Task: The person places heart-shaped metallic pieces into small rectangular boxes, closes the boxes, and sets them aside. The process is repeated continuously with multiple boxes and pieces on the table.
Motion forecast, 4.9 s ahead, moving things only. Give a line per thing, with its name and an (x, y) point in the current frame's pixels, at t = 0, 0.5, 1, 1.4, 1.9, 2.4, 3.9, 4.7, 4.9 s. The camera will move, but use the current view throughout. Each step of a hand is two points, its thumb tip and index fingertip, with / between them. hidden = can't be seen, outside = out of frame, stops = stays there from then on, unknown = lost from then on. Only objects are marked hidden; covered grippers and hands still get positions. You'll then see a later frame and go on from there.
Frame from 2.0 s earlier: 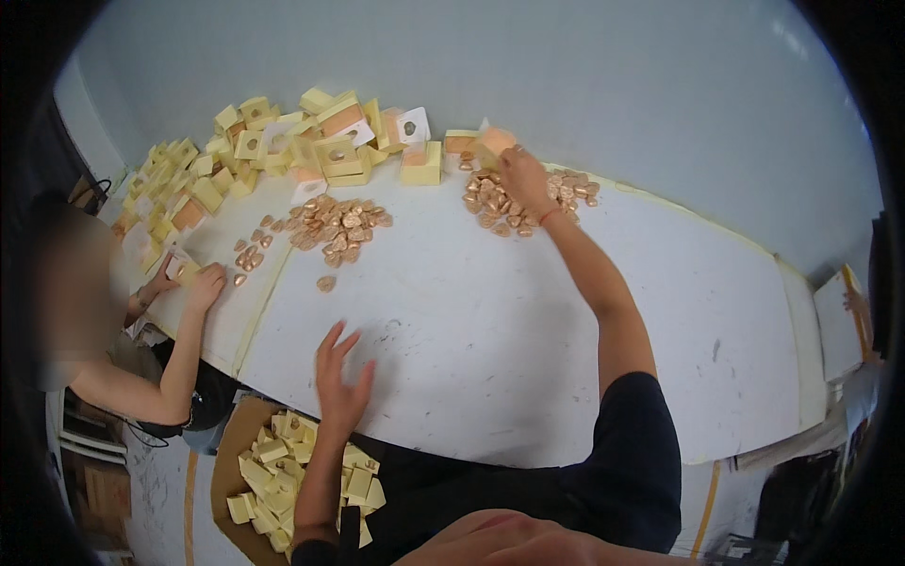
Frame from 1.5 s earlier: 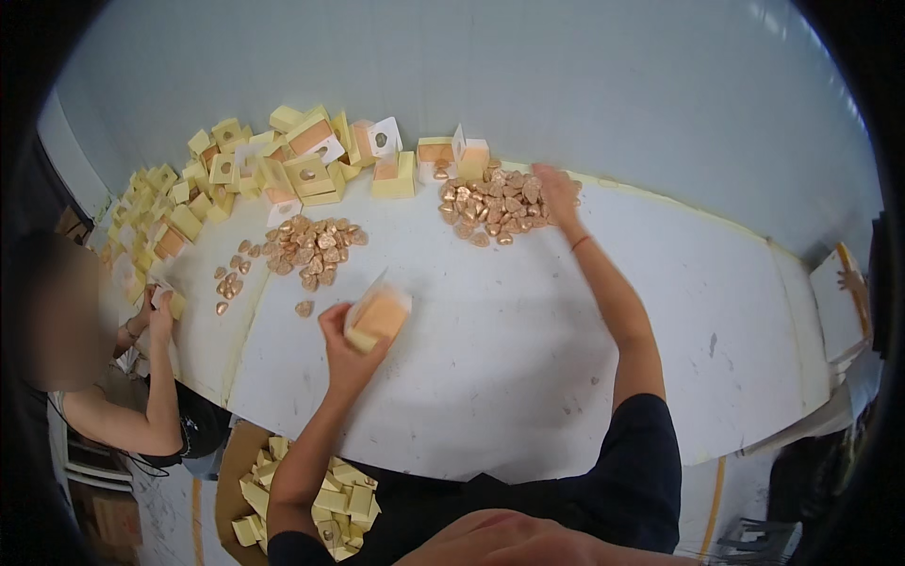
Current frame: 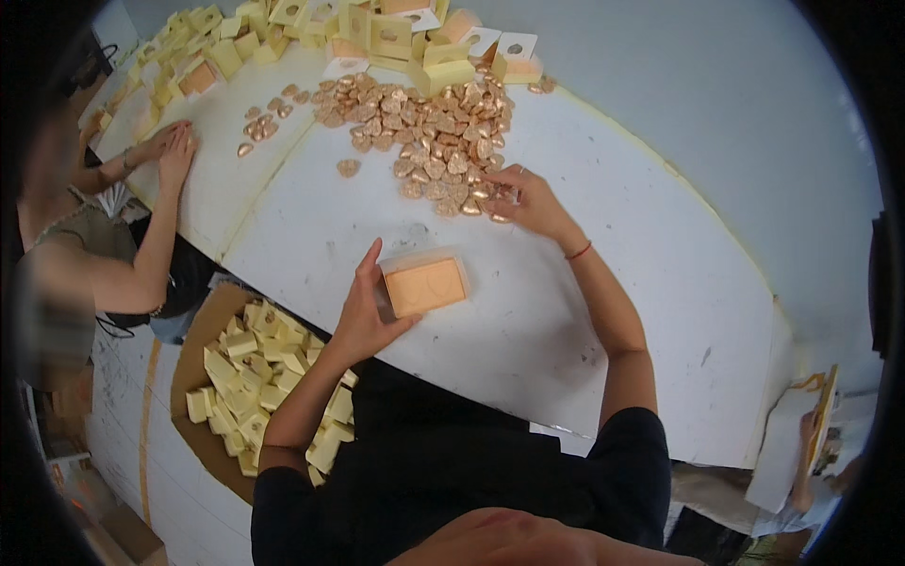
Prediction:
small yellow gift box: (426, 282) (418, 282) (421, 287) (429, 280) (426, 281) (427, 284) (429, 297) (443, 294) (416, 304)
rose-gold foil heart: hidden (505, 208) (417, 291) (415, 285) (414, 286) (415, 287) hidden hidden hidden
rose-gold foil heart: hidden (465, 226) (465, 226) (472, 225) (437, 278) (443, 279) hidden hidden hidden
left hand: (416, 317)/(376, 238) (417, 314)/(377, 241) (422, 317)/(385, 240) (421, 315)/(382, 239) (420, 314)/(385, 240) (421, 313)/(385, 242) (406, 313)/(424, 290) (431, 324)/(444, 304) (396, 338)/(400, 316)
right hand: (490, 193)/(487, 176) (487, 216)/(495, 202) (433, 314)/(414, 293) (478, 239)/(475, 221) (450, 288)/(443, 272) (445, 307)/(438, 279) (457, 301)/(435, 278) (465, 308)/(458, 303) (477, 215)/(469, 209)

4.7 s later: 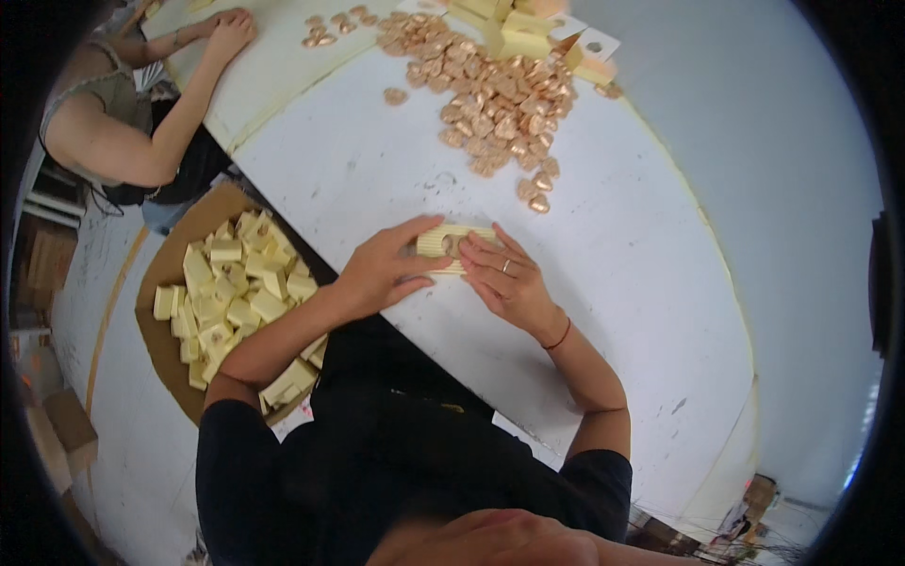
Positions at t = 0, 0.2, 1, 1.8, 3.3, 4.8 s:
small yellow gift box: (455, 249) (424, 251) (189, 218) hidden hidden hidden
small yellow gift box: hidden (525, 33) (412, 157) (395, 188) (404, 195) (398, 201)
rose-gold foil heart: hidden hidden hidden hidden (508, 159) (419, 196)
left hand: (428, 280)/(450, 262) (387, 283)/(400, 261) (398, 225)/(363, 150) (403, 220)/(369, 160) (401, 231)/(364, 158) (397, 236)/(370, 159)
right hand: (468, 274)/(463, 266) (510, 185)/(503, 177) (458, 212)/(452, 203) (481, 173)/(479, 155) (503, 167)/(502, 150) (433, 201)/(432, 182)

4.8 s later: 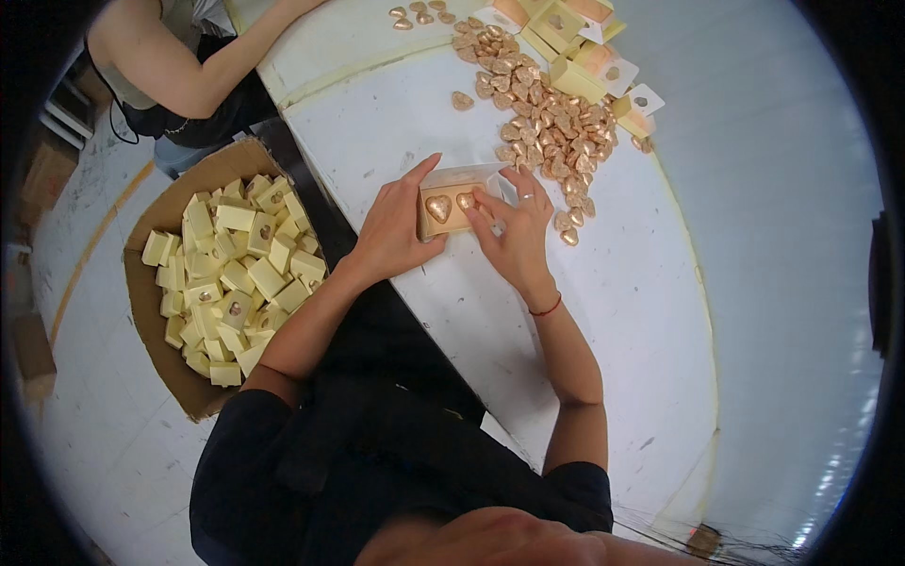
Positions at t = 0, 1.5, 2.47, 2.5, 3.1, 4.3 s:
small yellow gift box: (457, 204) (461, 214) (440, 218) (439, 219) (444, 225) hidden
small yellow gift box: (577, 79) (577, 79) (577, 79) (577, 79) (577, 79) (552, 98)
rose-gold foil heart: (467, 202) hidden (457, 229) (456, 230) hidden hidden
left hand: (438, 236)/(432, 154) (464, 225)/(481, 218) (424, 207)/(437, 191) (422, 207)/(437, 192) (405, 240)/(430, 222) (351, 215)/(351, 180)
right hand: (480, 210)/(482, 192) (479, 212)/(463, 209) (461, 240)/(463, 203) (459, 244)/(459, 207) (459, 253)/(454, 216) (546, 126)/(550, 98)

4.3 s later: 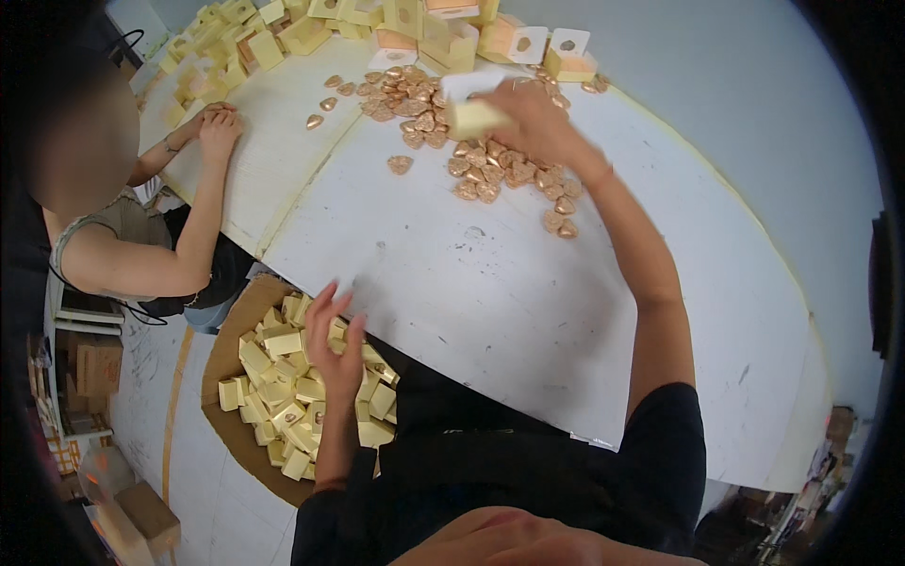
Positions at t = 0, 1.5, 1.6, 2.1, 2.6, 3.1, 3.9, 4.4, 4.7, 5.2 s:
small yellow gift box: (475, 109) (455, 278) (459, 277) (457, 276) (455, 280) (459, 278) (468, 292) (469, 298) (473, 294) (363, 344)
rose-gold foil heart: (566, 229) (566, 229) (566, 229) (564, 231) (472, 271) (472, 273) (477, 284) hidden hidden hidden
left hand: (360, 320)/(343, 293) (468, 304)/(417, 241) (466, 306)/(414, 238) (460, 308)/(398, 237) (465, 308)/(406, 234) (462, 311)/(408, 234) (445, 286)/(457, 255) (449, 316)/(457, 282) (449, 332)/(464, 309) (362, 374)/(332, 345)
right hand: (486, 138)/(474, 110) (458, 289)/(451, 274) (453, 289)/(446, 274) (556, 242)/(564, 228) (487, 280)/(477, 266) (493, 286)/(475, 273) (489, 286)/(467, 260) (489, 304)/(474, 280) (501, 308)/(487, 292) (467, 104)/(464, 86)

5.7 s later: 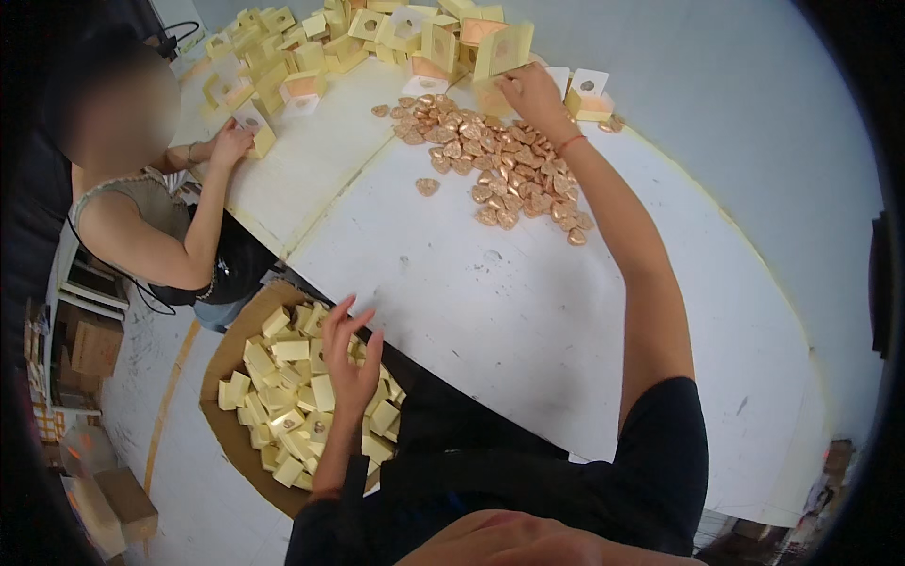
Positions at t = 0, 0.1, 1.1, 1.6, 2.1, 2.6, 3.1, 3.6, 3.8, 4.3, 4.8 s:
small yellow gift box: (501, 67) (510, 69) (471, 287) (482, 292) stops
rose-gold foil heart: hidden hidden (564, 209) (474, 305) (462, 302) stops
rose-gold foil heart: hidden hidden hidden (576, 245) (576, 245) (576, 245) (579, 240) (566, 257) (500, 292) (492, 291) (492, 295)
left hand: (380, 334)/(370, 310) (408, 304)/(389, 268) (473, 321)/(426, 253) (478, 325)/(443, 252) (477, 324)/(442, 253) (477, 323)/(439, 252) (475, 323)/(432, 251) (476, 327)/(436, 252) stops
right hand: (501, 83)/(501, 79) (510, 92)/(509, 86) (560, 221)/(556, 208) (491, 318)/(474, 301) (475, 317)/(466, 302) (472, 307)/(468, 297) (581, 250)/(581, 234) (561, 271)/(567, 255) (506, 302)/(508, 283) (504, 299)/(500, 284) (510, 306)/(499, 291)

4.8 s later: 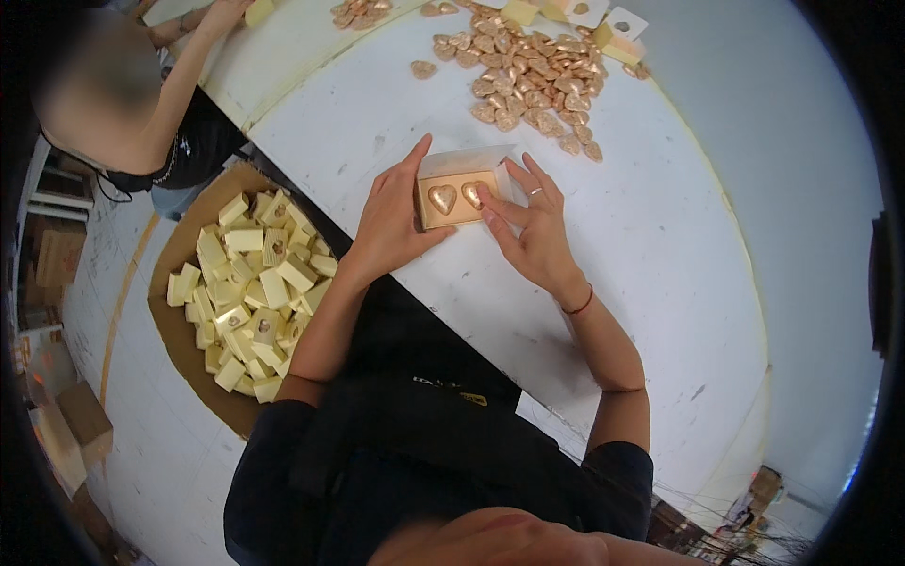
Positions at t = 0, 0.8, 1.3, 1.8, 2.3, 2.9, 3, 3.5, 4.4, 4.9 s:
small yellow gift box: (461, 192) (462, 216) (459, 210) (472, 216) (241, 254) hidden hidden hidden hidden hidden
small yellow gift box: hidden hidden hidden hidden (539, 9) (462, 174) (457, 194) (445, 185) stops
rose-gold foil heart: (441, 200) (444, 219) (454, 215) (463, 212) hidden hidden hidden hidden hidden hidden
rose-gold foil heart: (475, 194) (487, 219) (488, 217) (488, 214) hidden hidden hidden hidden hidden hidden
rose-gold foil heart: hidden hidden hidden hidden hidden hidden hidden (511, 140) (431, 201) (432, 194)
left hand: (448, 230)/(425, 136) (432, 201)/(455, 181) (430, 235)/(448, 211) (441, 251)/(448, 236) (245, 293)/(223, 269) (430, 217)/(404, 133) (443, 227)/(418, 141) (439, 221)/(406, 136) (450, 230)/(424, 132) (445, 227)/(418, 132)
right hand: (491, 212)/(482, 193) (481, 224)/(469, 188) (480, 233)/(468, 202) (511, 252)/(501, 247) (535, 8)/(546, 9) (501, 139)/(492, 127) (504, 155)/(495, 139) (508, 156)/(510, 138) (457, 213)/(445, 200) (547, 138)/(547, 123)

